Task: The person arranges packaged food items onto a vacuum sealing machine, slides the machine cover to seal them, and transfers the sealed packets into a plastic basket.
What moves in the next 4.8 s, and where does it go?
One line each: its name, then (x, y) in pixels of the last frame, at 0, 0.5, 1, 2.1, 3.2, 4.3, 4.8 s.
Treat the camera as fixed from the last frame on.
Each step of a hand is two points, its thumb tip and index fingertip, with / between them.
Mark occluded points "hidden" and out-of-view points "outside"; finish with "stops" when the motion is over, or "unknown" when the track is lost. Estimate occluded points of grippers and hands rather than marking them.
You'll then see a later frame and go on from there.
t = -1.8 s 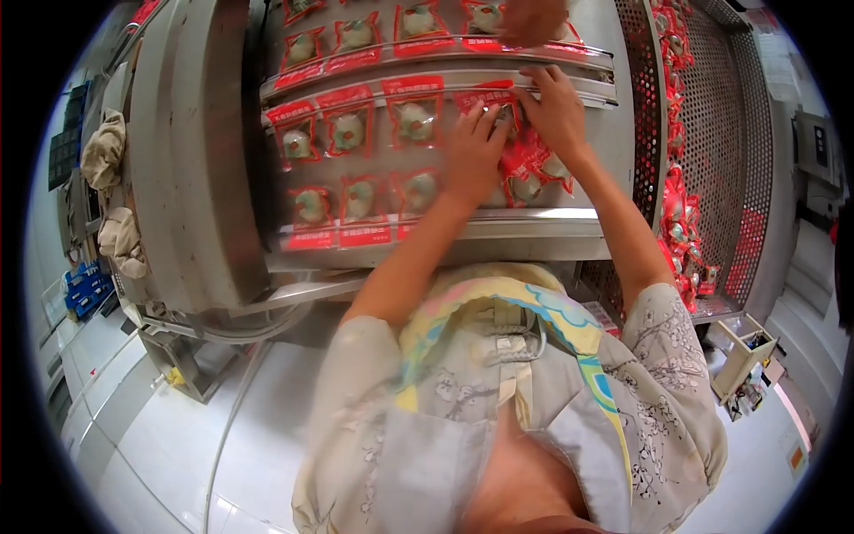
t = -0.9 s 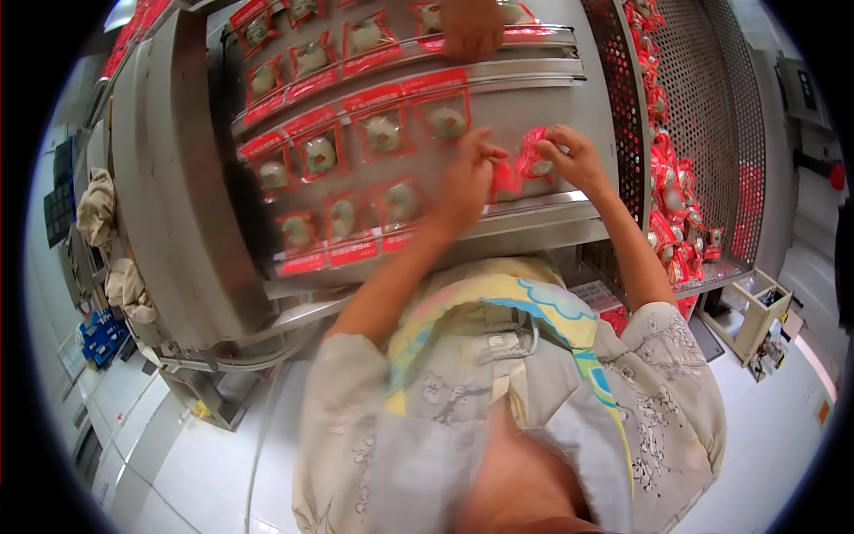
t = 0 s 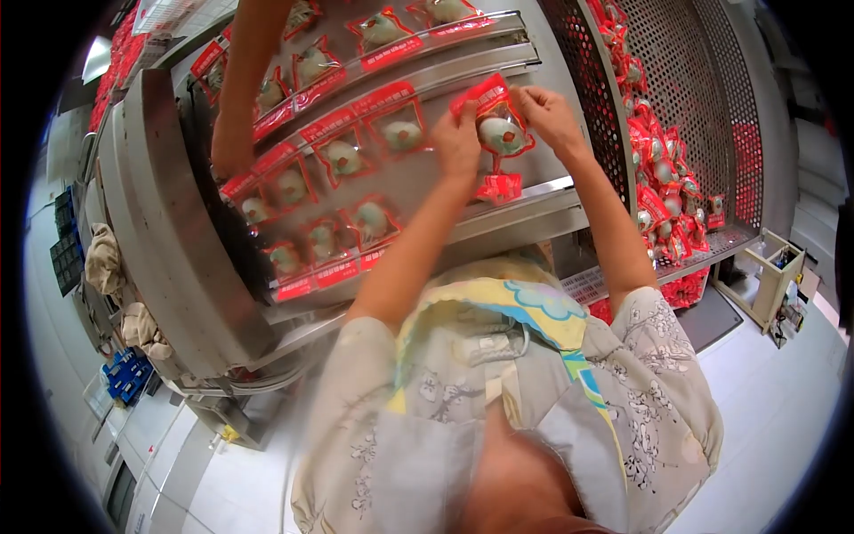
red-edged egg packet: (495, 124) (493, 124) (471, 106) (450, 92) (465, 103) stops
red-edged egg packet: (496, 188) (496, 188) (496, 188) (496, 188) (488, 207) (431, 185) (435, 192)
left hand: (469, 100)/(478, 105) (447, 117)/(468, 122) (482, 115)/(441, 96) (467, 128)/(472, 97) (477, 220)/(482, 223) (415, 215)/(391, 190) (406, 209)/(383, 177)
right hand: (508, 91)/(508, 104) (492, 94)/(496, 109) (485, 81)/(485, 96) (454, 65)/(464, 59) (501, 189)/(494, 200) (461, 204)/(463, 194) (456, 197)/(466, 195)

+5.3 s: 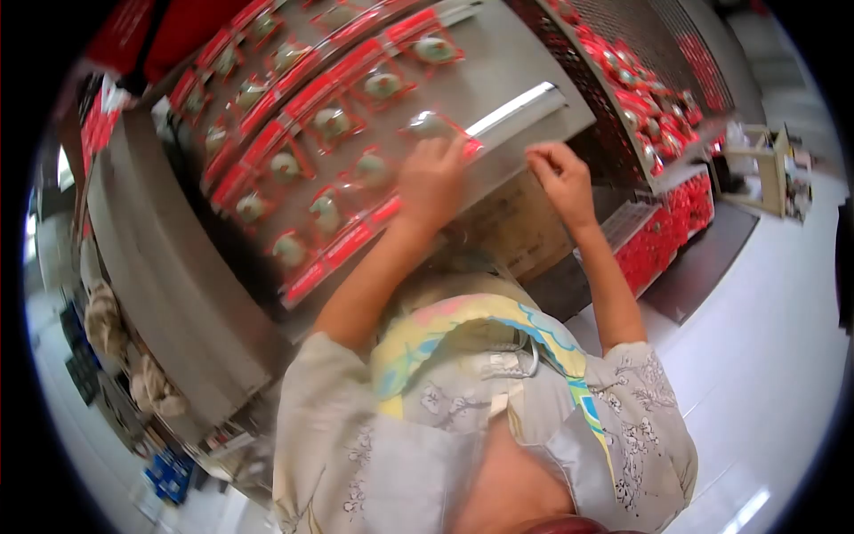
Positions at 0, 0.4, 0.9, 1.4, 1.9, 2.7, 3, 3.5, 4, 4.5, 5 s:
red-edged egg packet: hidden hidden (516, 440) (584, 469) (574, 143) (486, 82) (493, 67) (491, 75) (485, 86) (477, 83) (487, 97)
left hand: (461, 170)/(462, 142) (456, 162)/(479, 140) (448, 136)/(467, 120) (454, 166)/(483, 149) (507, 149)/(507, 148) (472, 74)/(479, 76) (486, 74)/(486, 70) (475, 73)/(482, 77) (488, 84)/(486, 87) (471, 116)/(431, 78) (465, 118)/(435, 94)
right hand: (530, 162)/(530, 158) (538, 367)/(536, 363) (520, 442)/(519, 445) (583, 474)/(584, 472) (598, 164)/(600, 151) (504, 77)/(506, 85) (513, 58)/(515, 76) (509, 56)/(502, 64) (507, 79)/(511, 90) (510, 90)/(514, 87) (517, 101)/(520, 96)

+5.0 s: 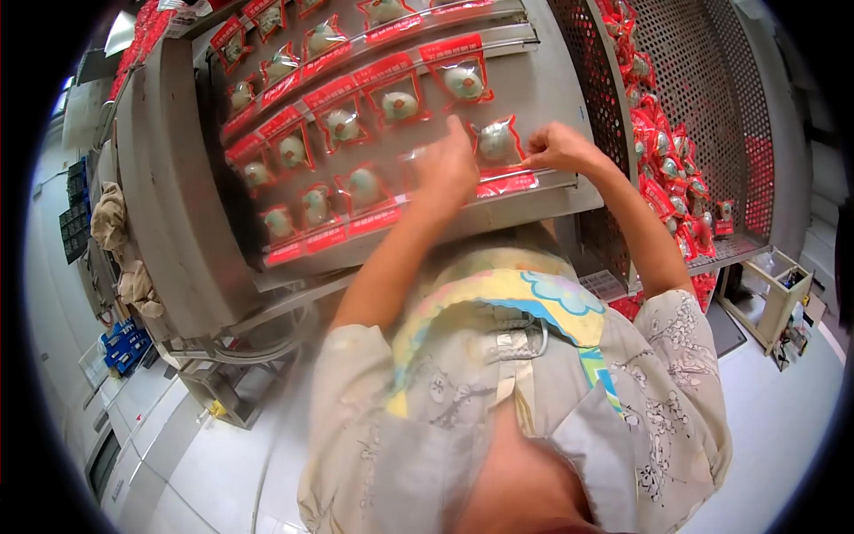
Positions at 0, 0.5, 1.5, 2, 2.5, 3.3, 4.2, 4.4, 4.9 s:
steel vacuum sealer lid: (167, 187) (167, 187) (167, 187) (167, 187) (167, 187) (160, 256) (124, 240) (117, 237) (114, 228)
left hand: (466, 165)/(448, 130) (506, 204)/(514, 192) (427, 291)/(429, 286) (385, 334)/(381, 331) (380, 340)/(377, 336) (335, 376)/(330, 370) (325, 410)/(323, 409) (295, 436)/(299, 435) (208, 470)/(195, 474)
right hand: (526, 165)/(535, 157) (521, 144)/(526, 141) (410, 246)/(396, 226) (378, 245)/(364, 237) (361, 262)/(345, 255) (213, 366)/(200, 353) (196, 387)/(192, 379) (196, 400)/(190, 391) (211, 441)/(194, 423)

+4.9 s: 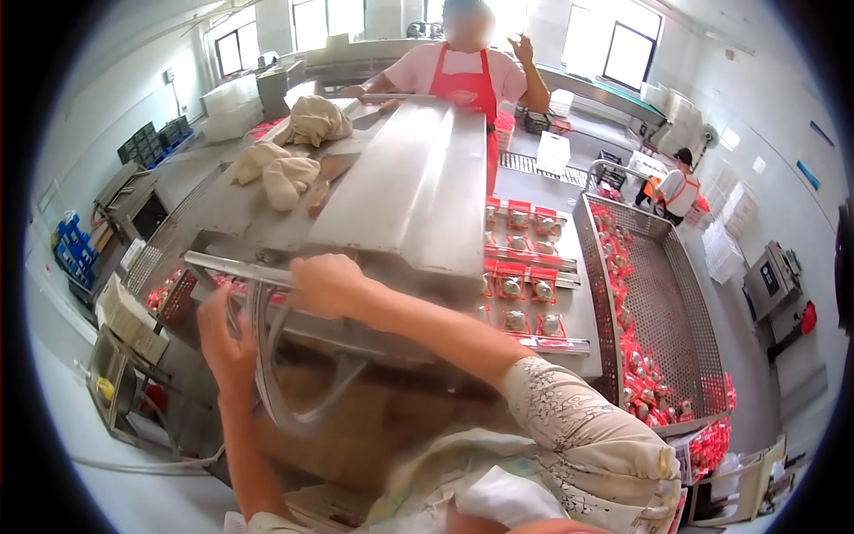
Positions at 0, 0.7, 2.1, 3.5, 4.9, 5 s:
steel vacuum sealer lid: (363, 180) (481, 251) (416, 240) stops
bunch of sealed red egg packets: hidden (257, 284) (257, 284) (265, 284) (189, 262) (175, 283)
left hand: (242, 311)/(229, 289) (415, 350)/(412, 350) (260, 355)/(256, 334) (246, 260)/(253, 261) (177, 265)/(175, 261) (181, 263)/(177, 255)
right hand: (295, 305)/(309, 281) (526, 376)/(532, 358) (305, 287)/(305, 252) (272, 276)/(275, 273) (180, 262)/(178, 248) (175, 259)/(176, 243)

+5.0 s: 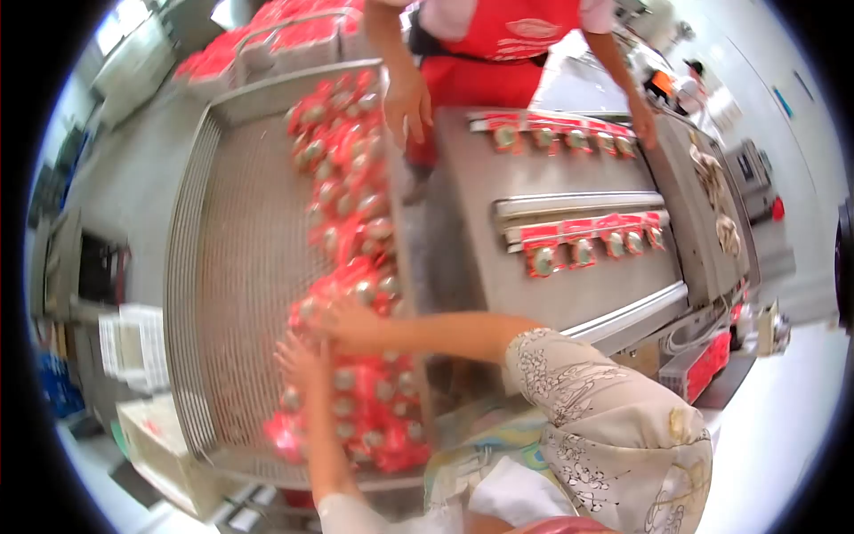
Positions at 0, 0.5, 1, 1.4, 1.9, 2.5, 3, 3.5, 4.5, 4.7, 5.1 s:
bunch of sealed red egg packets: (591, 244) (591, 244) (591, 242) (597, 245) (602, 250) (498, 311) (368, 389) (350, 353) hidden hidden hidden
left hand: (327, 343)/(293, 333) (324, 337)/(295, 338) (580, 274)/(568, 238) (599, 266)/(596, 238) (612, 265)/(597, 255) (491, 342)/(487, 327) (365, 417)/(352, 408) (386, 323)/(355, 320) (403, 338)/(381, 329) (576, 365)/(574, 352) (652, 413)/(660, 395)
right hand: (339, 352)/(313, 322) (618, 270)/(626, 248) (633, 244)/(651, 223) (621, 257)/(635, 237) (631, 246)/(631, 232) (529, 293)/(511, 265) (388, 277)/(372, 257) (403, 290)/(393, 272) (641, 415)/(643, 406) (630, 454)/(632, 445) (680, 462)/(691, 456)

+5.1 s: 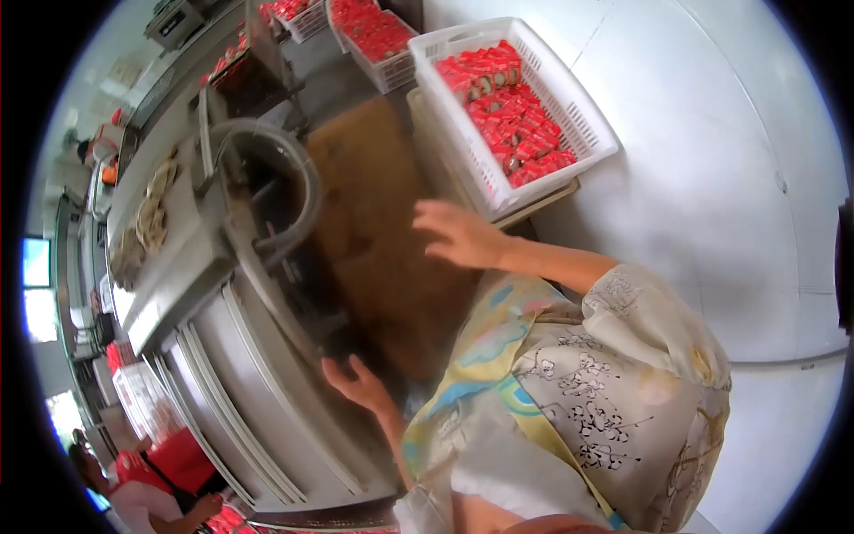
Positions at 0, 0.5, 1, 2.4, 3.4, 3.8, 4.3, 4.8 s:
bunch of unsealed red egg packets: (460, 76) (449, 71) (450, 76) (477, 98) (208, 351) (214, 440) (199, 413) (203, 426)
bunch of unsealed red egg packets: (499, 67) (487, 73) (481, 69) (474, 82) (278, 219) (207, 375) (196, 379) (207, 364)
left hand: (347, 358)/(321, 358) (472, 101)/(432, 86) (457, 102)/(424, 81) (472, 115)/(466, 113) (233, 323)/(226, 319) (220, 424)/(220, 425) (211, 391)/(211, 409) (223, 427)/(220, 432)
right hand: (430, 250)/(421, 222) (487, 99)/(506, 79) (470, 91)/(493, 73) (486, 88)/(486, 81) (294, 191)/(280, 191) (205, 357)/(200, 355) (207, 372)/(183, 358) (178, 335)/(194, 343)

